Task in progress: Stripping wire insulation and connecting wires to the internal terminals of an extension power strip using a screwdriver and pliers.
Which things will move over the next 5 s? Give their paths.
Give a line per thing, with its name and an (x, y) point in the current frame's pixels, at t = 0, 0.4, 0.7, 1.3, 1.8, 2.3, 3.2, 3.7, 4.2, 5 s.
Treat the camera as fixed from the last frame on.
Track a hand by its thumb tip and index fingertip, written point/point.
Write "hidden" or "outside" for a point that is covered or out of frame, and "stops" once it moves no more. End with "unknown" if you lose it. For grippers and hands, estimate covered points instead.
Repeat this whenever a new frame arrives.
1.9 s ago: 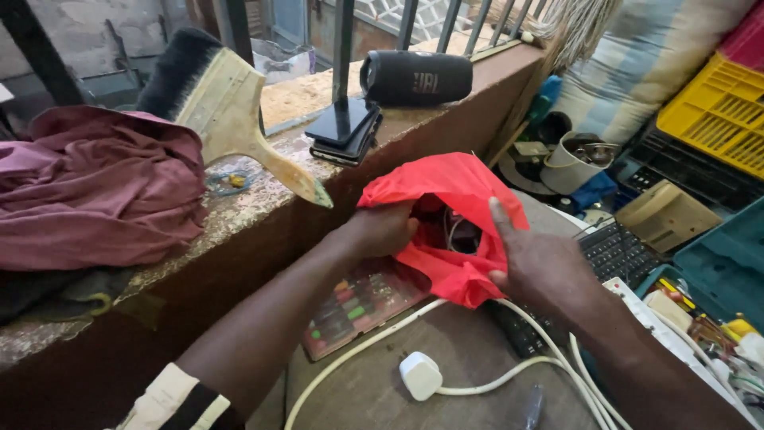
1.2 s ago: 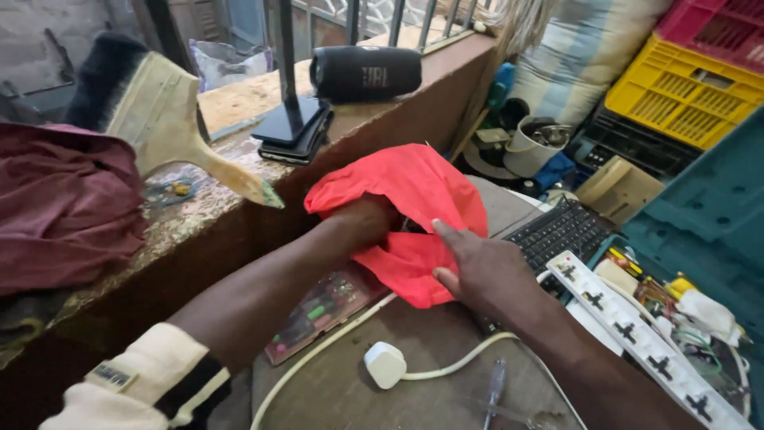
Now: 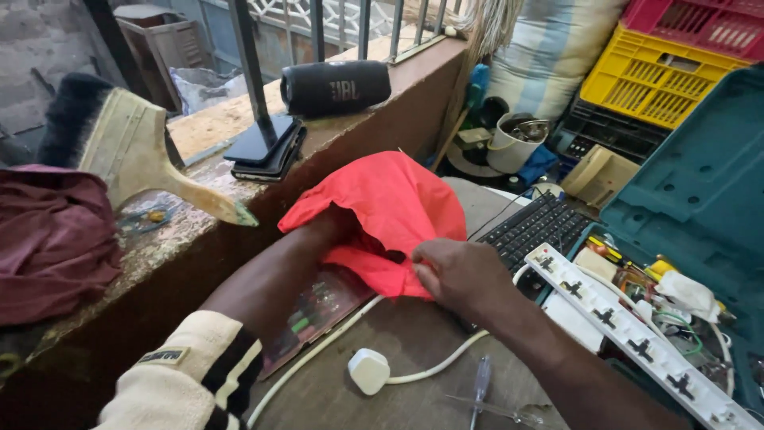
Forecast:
red fabric bag: (382, 217) (379, 220) (378, 228) (375, 271) stops
left hand: (351, 208)/(355, 198) (341, 221)/(347, 209) (266, 270)/(268, 257) outside outside outside outside outside outside outside
right hand: (414, 267)/(415, 259) (410, 273)/(415, 270) (417, 288)/(425, 281) outside outside outside outside outside outside outside

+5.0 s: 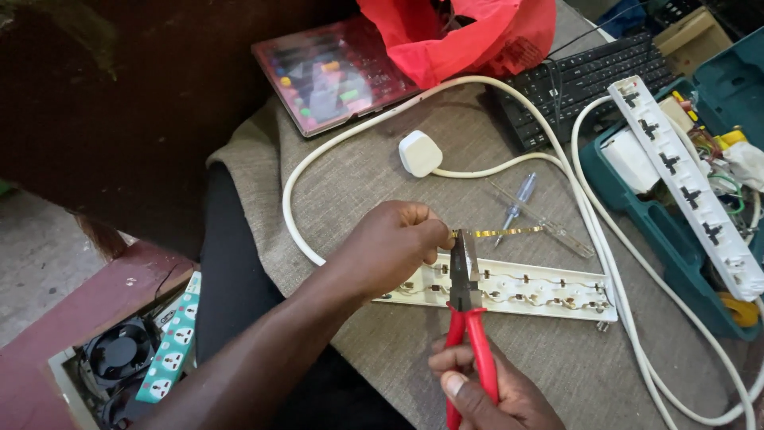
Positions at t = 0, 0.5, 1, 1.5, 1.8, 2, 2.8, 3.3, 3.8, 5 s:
red-handled pliers: (467, 307) (467, 306) (468, 306) (468, 307) (468, 307) (469, 309) (521, 319) (518, 319) (511, 305) (506, 303)
thin brass contact strip: (468, 234) (470, 232) (471, 233) (471, 233) (471, 233) (473, 235) (492, 238) (513, 235) (476, 238) (474, 240)
left hand: (445, 232)/(445, 253) (447, 233)/(445, 252) (447, 235)/(447, 252) (446, 234)/(444, 253) (446, 234)/(445, 253) (447, 235)/(446, 255) (471, 239)/(455, 239) (500, 241)/(500, 255) stops
right hand: (451, 381)/(433, 364) (460, 380)/(440, 354) (462, 380)/(437, 352) (464, 382)/(437, 353) (465, 382)/(438, 352) (461, 385)/(438, 354) (520, 396)/(491, 358) (517, 395)/(488, 358) (506, 377)/(482, 344) (498, 371)/(474, 352)

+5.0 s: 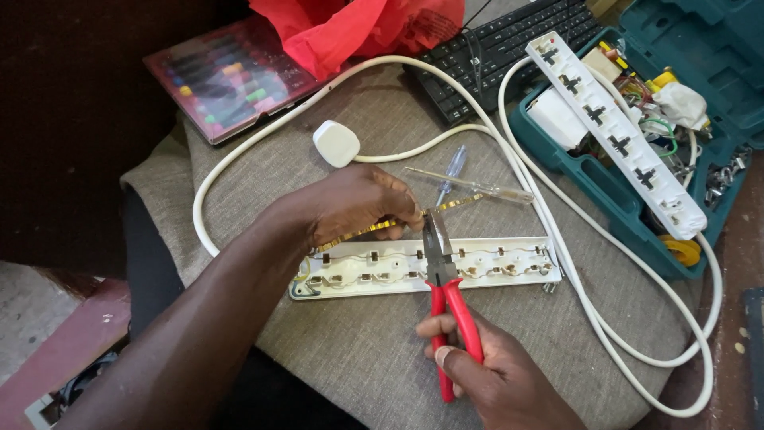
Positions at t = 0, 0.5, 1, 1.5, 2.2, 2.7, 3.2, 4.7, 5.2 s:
red-handled pliers: (443, 281) (442, 281) (457, 303) (483, 281) (503, 293) (506, 293) (504, 292) (555, 302) (563, 298)
thin brass contact strip: (396, 222) (394, 222) (421, 210) (449, 201) (495, 210) (492, 215) (488, 217) (546, 218) (553, 208)
left hand: (418, 217)/(412, 231) (418, 215)/(416, 230) (410, 213)/(404, 228) (420, 209)/(418, 214) (464, 216)/(484, 229) (480, 216)/(484, 240) (473, 218)/(479, 245) (549, 223)/(534, 221) (535, 207)/(528, 210)
right hand: (439, 350)/(418, 334) (442, 350)/(418, 331) (462, 383)/(435, 352) (487, 348)/(458, 326) (496, 366)/(473, 334) (490, 360)/(480, 318) (490, 355)/(479, 321) (537, 358)/(522, 308) (543, 344)/(530, 296)

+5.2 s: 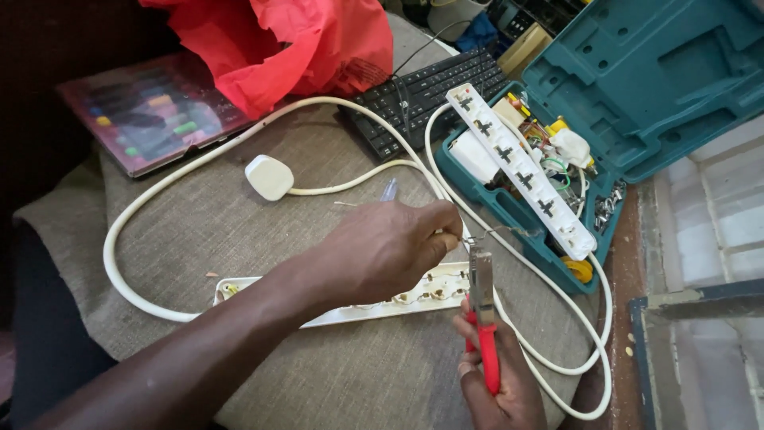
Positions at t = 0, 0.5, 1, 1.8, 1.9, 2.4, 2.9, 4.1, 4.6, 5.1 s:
red-handled pliers: (483, 320) (483, 312) (482, 310) (481, 312) (481, 312) (481, 311) (481, 313) (483, 317) (497, 328) (526, 340)
thin brass contact strip: (468, 239) (467, 238) (469, 248) (471, 262) (472, 263) (472, 263) (471, 264) (474, 267) (466, 279) (471, 279)
left hand: (450, 239)/(446, 241) (447, 236)/(448, 242) (448, 247)/(455, 254) (446, 255)/(449, 263) (448, 255)/(452, 262) (448, 255)/(451, 263) (446, 257)/(449, 265) (448, 260)/(443, 268) (453, 273)/(425, 274) (455, 279)/(434, 281)
right hand: (468, 365)/(455, 320) (467, 358)/(461, 303) (468, 341)/(472, 284) (465, 325)/(475, 285) (466, 325)/(476, 285) (468, 328)/(472, 287) (465, 332)/(456, 312) (468, 329)/(475, 289) (491, 354)/(518, 297) (499, 354)/(531, 304)

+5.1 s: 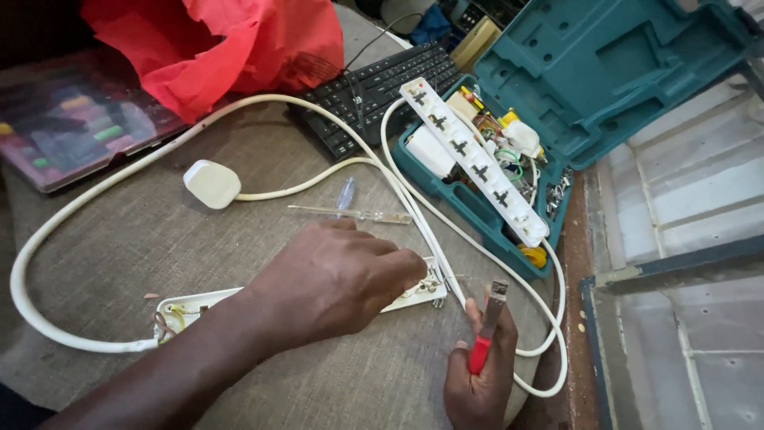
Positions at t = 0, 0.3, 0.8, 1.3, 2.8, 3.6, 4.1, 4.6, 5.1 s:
red-handled pliers: (487, 330) (489, 336) (484, 339) (483, 341) (484, 340) (481, 334) (509, 308) (472, 270) (463, 256)
thin brass contact strip: (430, 278) (429, 288) (429, 292) (430, 293) (431, 289) (418, 284) (421, 280) (407, 278) (401, 281)
left hand: (413, 279)/(393, 283) (415, 284)/(405, 285) (412, 287)/(412, 287) (413, 288)/(414, 287) (414, 289)/(408, 292) (410, 283)/(396, 287) (417, 287)/(403, 281) (377, 286)/(383, 295) (376, 297)/(384, 295)
right hand: (463, 346)/(490, 294) (466, 345)/(493, 297) (465, 348)/(483, 302) (466, 347)/(483, 306) (469, 344)/(500, 296) (477, 355)/(488, 309) (502, 333)/(503, 310) (481, 288)/(482, 276) (455, 292)/(453, 276)

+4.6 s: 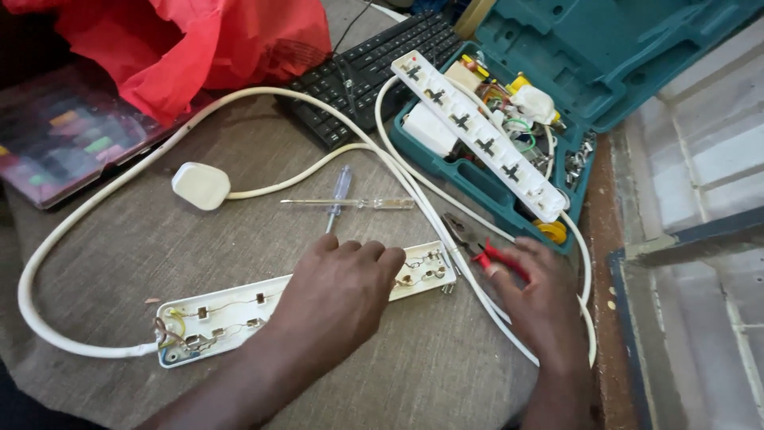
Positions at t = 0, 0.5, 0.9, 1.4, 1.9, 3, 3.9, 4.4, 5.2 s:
red-handled pliers: (480, 252) (465, 237) stops
thin brass contact strip: (406, 265) (403, 269) (395, 266) (386, 264) stops
left hand: (374, 276)/(382, 285) (374, 287)/(384, 285) (373, 273)/(380, 264) (376, 275)/(377, 258) stops
right hand: (491, 270)/(493, 258) (462, 276)/(460, 259) (449, 270)/(445, 254) (459, 255)/(455, 252) (460, 258)/(455, 254) (453, 273)/(444, 255) (466, 260)/(457, 258) (460, 274)/(448, 253) (459, 251)/(454, 241)

